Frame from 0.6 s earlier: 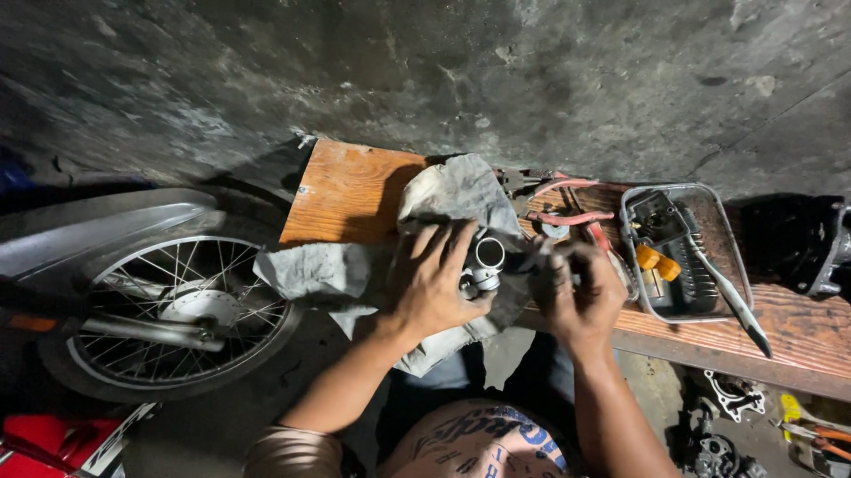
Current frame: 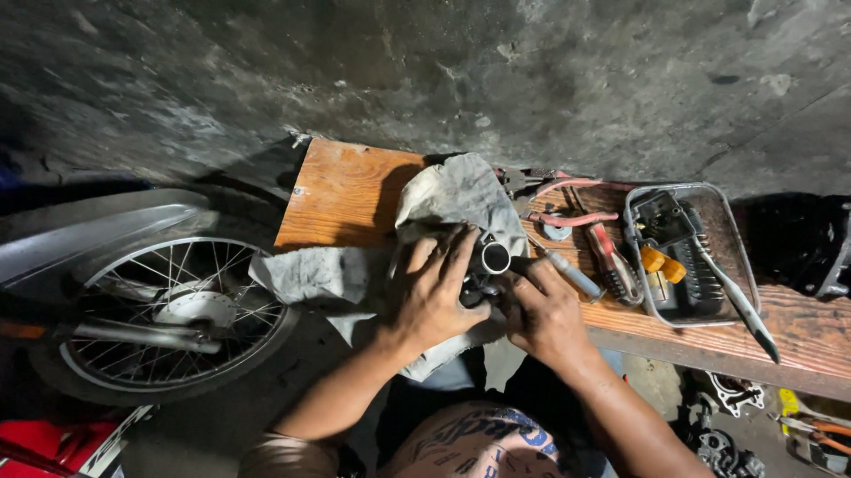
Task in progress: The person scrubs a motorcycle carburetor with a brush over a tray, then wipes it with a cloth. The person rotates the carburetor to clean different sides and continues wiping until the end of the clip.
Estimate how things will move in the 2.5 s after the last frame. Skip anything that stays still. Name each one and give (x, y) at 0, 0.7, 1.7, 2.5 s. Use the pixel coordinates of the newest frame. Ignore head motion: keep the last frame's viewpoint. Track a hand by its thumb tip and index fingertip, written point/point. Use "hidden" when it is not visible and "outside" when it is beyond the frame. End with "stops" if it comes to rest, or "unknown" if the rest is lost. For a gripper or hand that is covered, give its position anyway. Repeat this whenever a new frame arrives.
left hand: (479, 294)/(474, 232) (489, 284)/(480, 234) (496, 290)/(480, 232) (498, 291)/(475, 232)
right hand: (506, 295)/(500, 287) (507, 302)/(509, 278) (524, 308)/(524, 299) (513, 286)/(516, 282)

